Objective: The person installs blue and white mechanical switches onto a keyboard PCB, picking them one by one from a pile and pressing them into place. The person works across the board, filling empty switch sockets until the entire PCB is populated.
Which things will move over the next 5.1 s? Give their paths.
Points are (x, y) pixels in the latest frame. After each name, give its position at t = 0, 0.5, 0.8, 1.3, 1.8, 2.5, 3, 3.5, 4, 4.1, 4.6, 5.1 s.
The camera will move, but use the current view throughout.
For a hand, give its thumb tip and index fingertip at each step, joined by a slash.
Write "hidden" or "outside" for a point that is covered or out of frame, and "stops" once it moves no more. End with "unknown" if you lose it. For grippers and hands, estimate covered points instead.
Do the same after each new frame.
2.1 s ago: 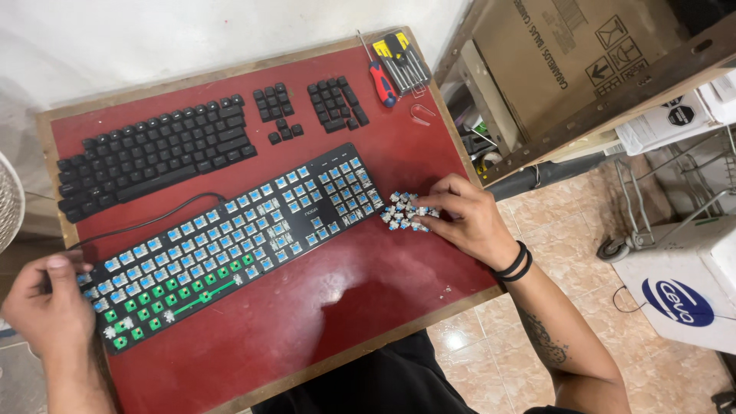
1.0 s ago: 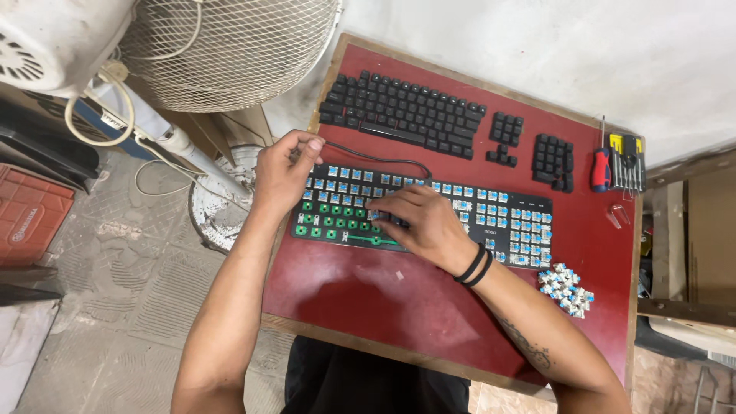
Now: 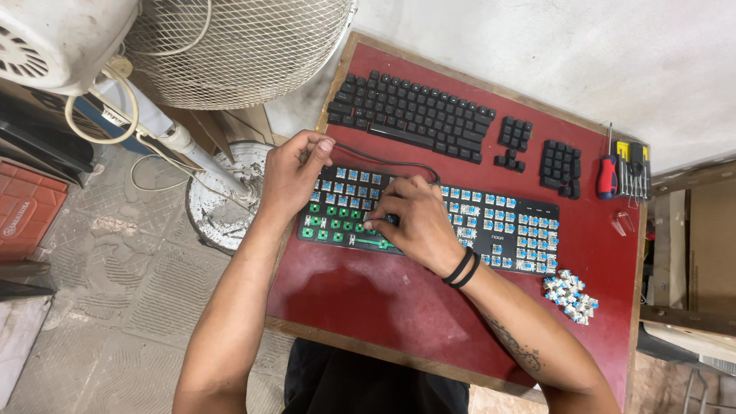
blue and white switch: hidden hidden hidden hidden (595, 315) (577, 282) (436, 227) (358, 213) stops
left hand: (327, 142)/(335, 145) (329, 142)/(336, 146) (332, 145)/(341, 145) (327, 142)/(329, 152) (323, 141)/(317, 161) (328, 145)/(326, 155) (327, 145)/(337, 148) (328, 141)/(336, 146) (329, 141)/(336, 150) (332, 144)/(336, 151) (329, 144)/(335, 150) (325, 140)/(320, 154)
right hand: (372, 225)/(375, 220) (373, 223)/(375, 217) (437, 238)/(437, 224) (644, 297)/(632, 284) (614, 317)/(612, 309) (586, 293)/(601, 277) (447, 235)/(446, 228) (360, 219)/(362, 215) (361, 220)/(363, 216) (362, 221)/(364, 215) (495, 253)/(494, 237) (610, 295)/(602, 281)

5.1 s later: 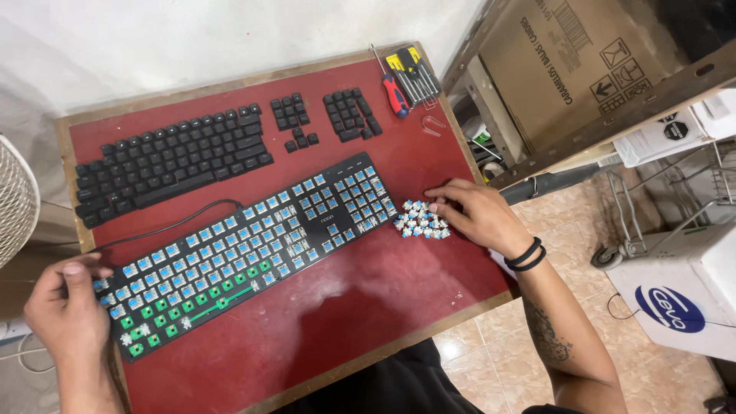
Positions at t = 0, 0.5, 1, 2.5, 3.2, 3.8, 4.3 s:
blue and white switch: hidden (429, 200) (401, 196) (155, 302) stops
left hand: (73, 254)/(95, 263) (70, 258)/(95, 271) (73, 258)/(93, 269) (53, 267)/(78, 264) (57, 265)/(82, 265) (75, 257)/(92, 251) (78, 253)/(96, 265)
right hand: (432, 207)/(427, 196) (434, 207)/(434, 198) (399, 209)/(402, 194) (143, 317)/(143, 314) (150, 314)/(148, 306) (343, 208)/(333, 199) (423, 210)/(422, 194)

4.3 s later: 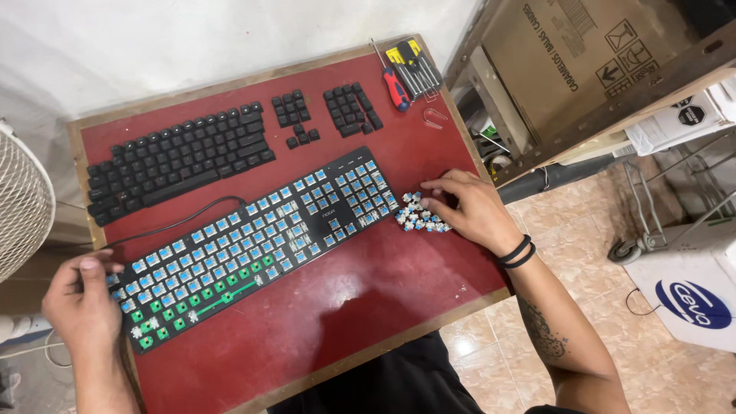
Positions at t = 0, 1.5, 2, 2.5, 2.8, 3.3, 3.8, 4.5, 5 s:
blue and white switch: hidden (353, 217) (237, 271) (156, 298) (129, 352) (137, 329) (128, 324) (136, 315) (138, 314)
left hand: (89, 252)/(107, 263) (89, 256)/(107, 254) (82, 258)/(97, 255) (69, 264)/(89, 263) (60, 268)/(86, 268) (57, 271)/(84, 269) (55, 273)/(81, 270) (57, 271)/(84, 268) (62, 268)/(85, 265)
right hand: (423, 204)/(422, 188) (342, 234)/(356, 217) (228, 283)/(223, 271) (142, 306)/(134, 305) (121, 364)/(112, 350) (121, 351)/(116, 336) (108, 335)/(117, 323) (132, 324)/(130, 315) (132, 325)/(136, 314)

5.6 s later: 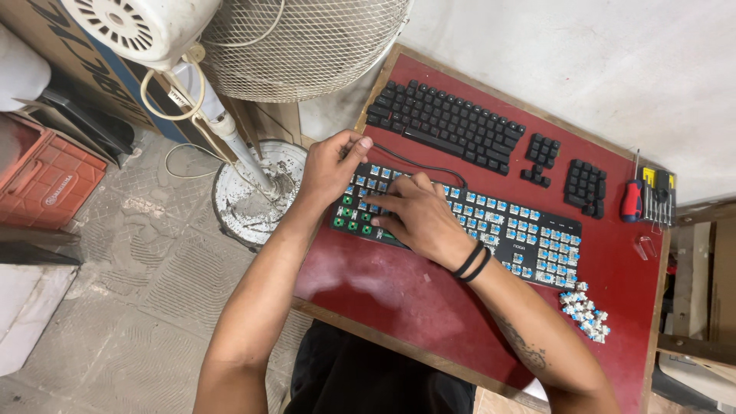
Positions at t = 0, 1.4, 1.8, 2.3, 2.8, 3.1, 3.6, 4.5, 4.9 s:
blue and white switch: hidden (589, 285) (591, 283) (595, 281) (453, 232) (348, 203) (349, 197) stops
left hand: (368, 140)/(369, 149) (589, 282)/(588, 276) (563, 280)/(564, 275) (590, 292)/(599, 279) (461, 245)/(456, 234) (365, 220)/(347, 203) (347, 207)/(351, 192) (347, 203)/(343, 197) (345, 202)/(341, 197)
right hand: (376, 220)/(370, 204) (641, 295)/(641, 286) (649, 292)/(647, 284) (639, 293)/(639, 285) (627, 291)/(626, 284) (624, 287)/(624, 281) (627, 268)/(627, 264) (622, 270)/(622, 267) (620, 275)/(622, 271)

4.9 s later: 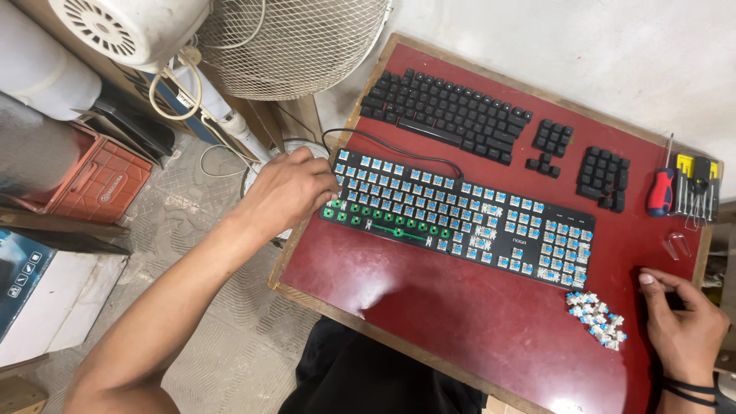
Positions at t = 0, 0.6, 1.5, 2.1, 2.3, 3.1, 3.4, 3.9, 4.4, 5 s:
blue and white switch: hidden hidden hidden hidden hidden (580, 302) (579, 300) (544, 310) (451, 268) (398, 231)
left hand: (335, 196)/(333, 191) (339, 200)/(337, 189) (341, 236)/(345, 154) (347, 240)/(360, 152) (348, 233)/(358, 145) (568, 306)/(569, 292) (564, 306)/(560, 298) (543, 312)/(536, 305) (453, 282)/(448, 264) (397, 240)/(392, 228)

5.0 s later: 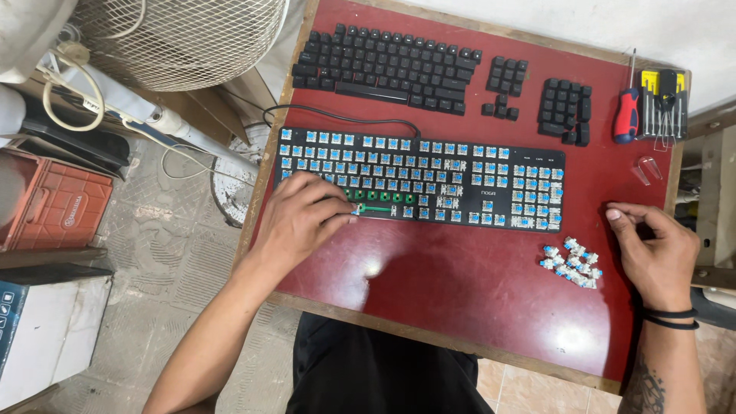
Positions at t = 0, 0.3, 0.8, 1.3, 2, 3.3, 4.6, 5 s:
blue and white switch: hidden hidden hidden hidden (553, 250) (520, 273) (412, 188) (407, 193)
left hand: (357, 221)/(349, 210) (362, 220)/(356, 209) (362, 217)/(357, 204) (471, 266)/(471, 262) (545, 266)/(540, 256) (522, 278)/(515, 271) (410, 196)/(416, 181) (403, 195)/(413, 183)

